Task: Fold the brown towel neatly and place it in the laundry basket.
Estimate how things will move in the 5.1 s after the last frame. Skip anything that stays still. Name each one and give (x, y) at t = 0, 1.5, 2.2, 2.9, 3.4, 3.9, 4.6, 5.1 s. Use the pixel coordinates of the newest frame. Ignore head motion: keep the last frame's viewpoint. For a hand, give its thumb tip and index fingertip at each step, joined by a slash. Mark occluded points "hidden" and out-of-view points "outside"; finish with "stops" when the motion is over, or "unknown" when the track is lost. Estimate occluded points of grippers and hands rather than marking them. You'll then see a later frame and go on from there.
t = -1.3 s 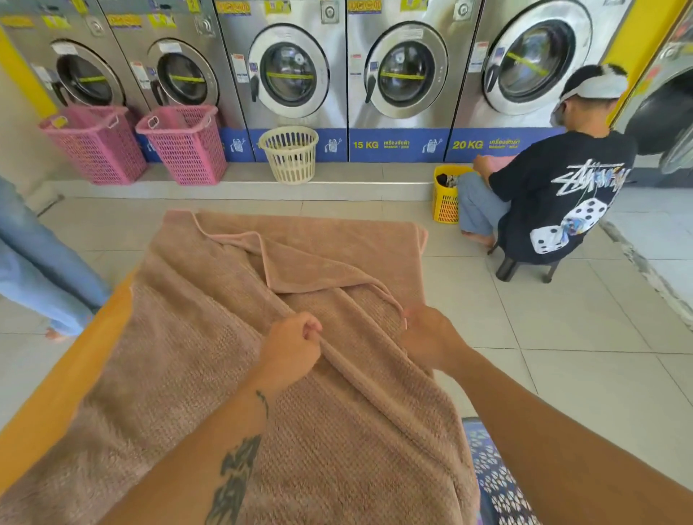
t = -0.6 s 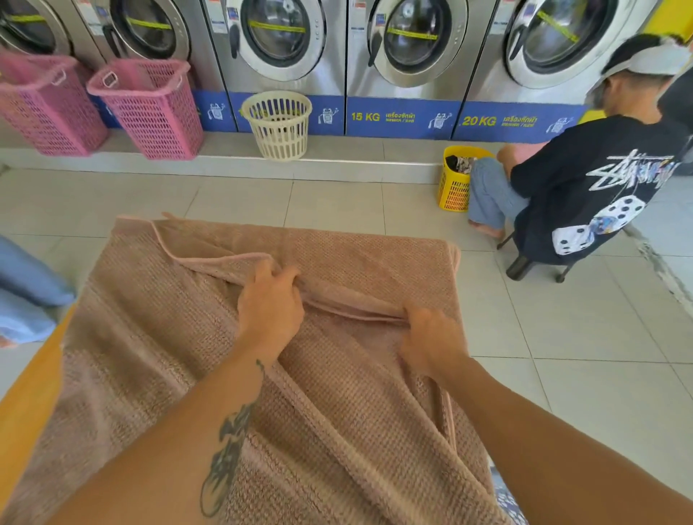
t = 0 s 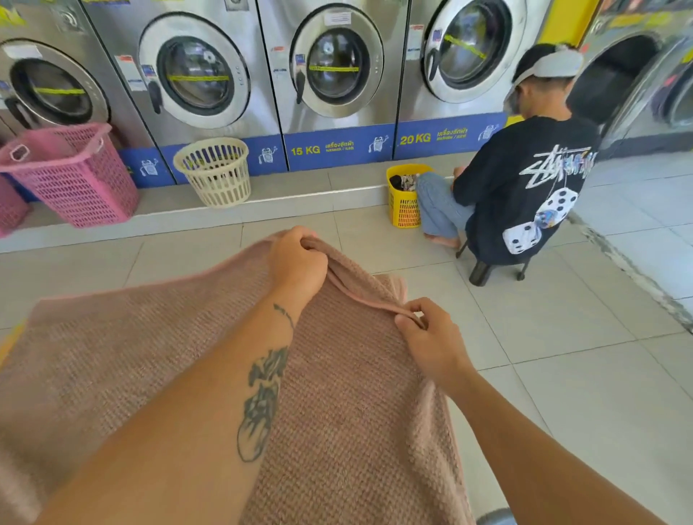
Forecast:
brown towel: (287, 395) (276, 370) outside outside outside outside outside outside
left hand: (306, 254)/(321, 240) (380, 305)/(383, 292) outside/(357, 501) outside outside outside unknown
right hand: (407, 315)/(399, 319) (422, 336)/(432, 329) outside/(468, 518) outside outside outside outside outside

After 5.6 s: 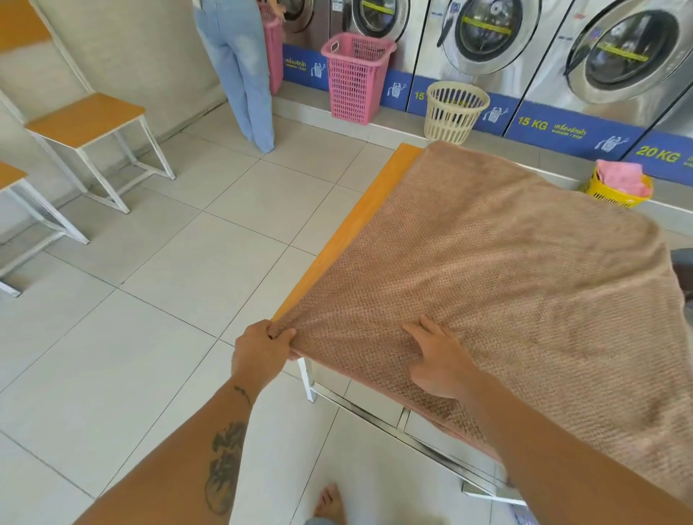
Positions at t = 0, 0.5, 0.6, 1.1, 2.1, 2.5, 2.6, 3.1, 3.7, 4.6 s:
brown towel: (509, 303) (530, 313) (546, 328) (579, 339) (587, 313) (565, 277) (578, 280) (580, 267) (535, 259) (411, 272)
left hand: (292, 329)/(284, 340) (435, 371)/(445, 361) (512, 415)/(524, 402) outside outside outside (663, 254)/(689, 259) (545, 239)/(567, 246) (507, 240)/(508, 245) (293, 306)/(300, 316)
right hand: (417, 368)/(404, 318) (525, 398)/(510, 345) (582, 420)/(561, 362) outside outside/(681, 309) (645, 327)/(617, 290) (640, 311)/(630, 289) (691, 291)/(680, 290) (654, 217)/(636, 204) (434, 145)/(427, 134)

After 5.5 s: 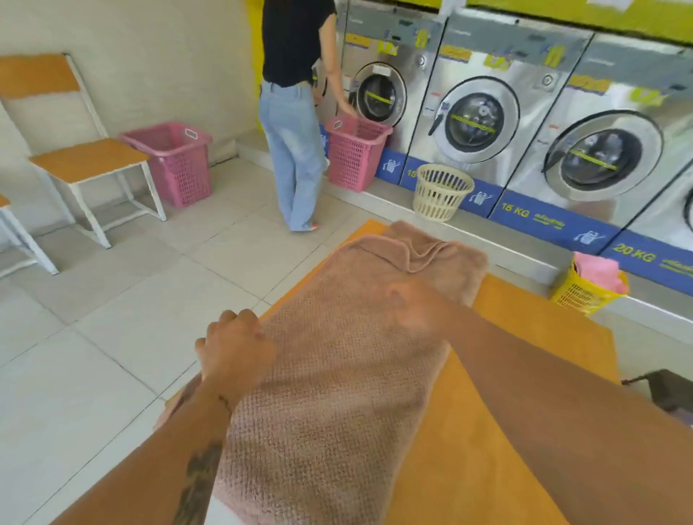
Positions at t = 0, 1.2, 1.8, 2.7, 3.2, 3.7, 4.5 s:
brown towel: (341, 373) (391, 293) (346, 356) (320, 349) (343, 320) (377, 309) (400, 260)
left hand: (263, 333)/(267, 324) (370, 246)/(370, 233) (278, 351)/(289, 342) (187, 448)/(229, 420) (260, 300)/(269, 298) (327, 353)/(341, 325) (367, 216)/(377, 213)
right hand: (401, 315)/(392, 309) (396, 237)/(394, 226) (377, 367)/(371, 349) (328, 521)/(318, 466) (415, 387)/(415, 383) (374, 375)/(389, 340) (460, 262)/(459, 249)

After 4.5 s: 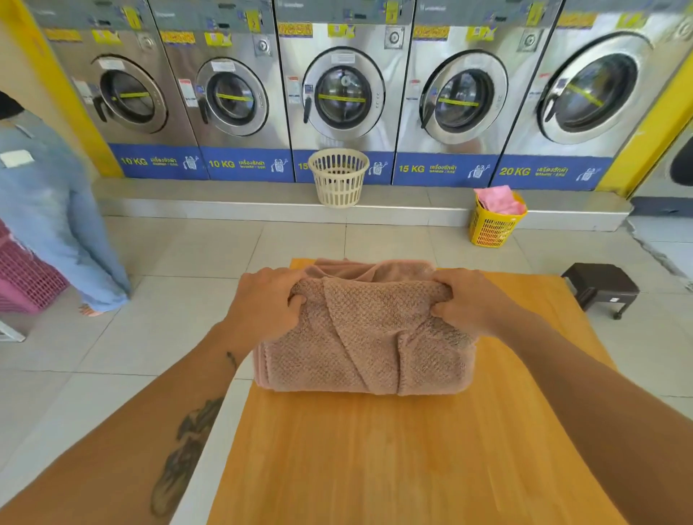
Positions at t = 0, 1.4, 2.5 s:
brown towel: (366, 330) (437, 385) outside
left hand: (302, 293)/(311, 281) (359, 351)/(344, 332) outside
right hand: (435, 306)/(423, 286) (507, 403)/(497, 385) outside

